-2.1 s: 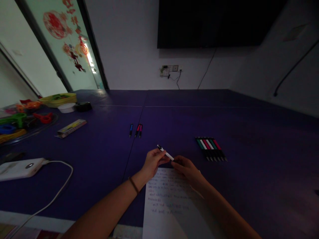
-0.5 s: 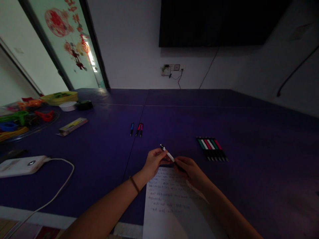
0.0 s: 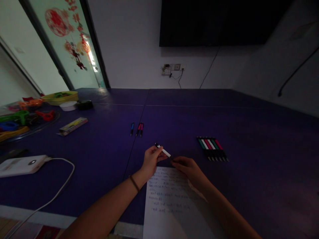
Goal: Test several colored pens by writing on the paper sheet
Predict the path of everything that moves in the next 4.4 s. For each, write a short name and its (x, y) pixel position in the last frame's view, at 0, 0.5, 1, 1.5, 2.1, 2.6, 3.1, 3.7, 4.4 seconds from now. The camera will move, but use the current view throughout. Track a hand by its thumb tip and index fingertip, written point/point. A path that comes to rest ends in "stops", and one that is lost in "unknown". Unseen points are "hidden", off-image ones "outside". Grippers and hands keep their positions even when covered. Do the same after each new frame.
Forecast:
white pen barrel with black clip: (163, 150) (165, 149) (164, 146) (168, 140) (174, 145) (175, 148) stops
black pen grip section: (177, 163) (178, 164) (181, 163) (178, 161) (185, 161) (185, 161) (185, 161) (182, 159) (185, 156)
thin pen ink refill: (171, 158) (173, 158) (175, 153) (173, 152) (183, 148) (182, 149) (180, 146) (171, 142) (166, 149)
left hand: (164, 148)/(163, 152) (169, 153)/(167, 151) (167, 148)/(165, 148) (169, 143)/(168, 143) (173, 150)/(172, 144) (173, 150)/(174, 145) (175, 147)/(175, 145) (170, 140)/(168, 140) (166, 146)/(167, 147)
right hand: (171, 163)/(172, 164) (173, 160)/(172, 164) (176, 157)/(174, 158) (174, 155)/(173, 156) (183, 151)/(181, 151) (182, 151)/(180, 151) (181, 150)/(179, 150) (178, 154)/(175, 156) (180, 154)/(177, 153)

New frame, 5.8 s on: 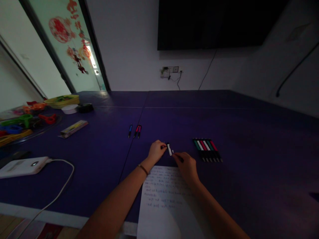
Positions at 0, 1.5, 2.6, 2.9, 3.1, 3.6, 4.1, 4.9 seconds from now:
thin pen ink refill: (165, 147) (176, 149) (170, 149) (167, 151) (172, 150) (167, 150) stops
left hand: (165, 147)/(167, 147) (178, 159)/(177, 148) (169, 145)/(171, 146) (167, 143)/(168, 144) (172, 148)/(171, 150) (166, 141)/(165, 141) stops
right hand: (174, 154)/(172, 155) (178, 154)/(181, 149) (174, 154)/(173, 155) (176, 154)/(175, 158) (172, 156)/(173, 158) (178, 153)/(179, 156) (181, 152)/(181, 145) (185, 152)/(183, 152)

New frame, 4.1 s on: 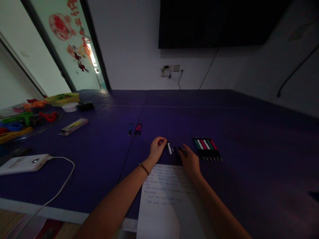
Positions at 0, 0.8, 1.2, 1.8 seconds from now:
right hand: (181, 151)/(181, 144) (185, 151)/(183, 151) (184, 153)/(181, 148) (180, 153)/(177, 149)

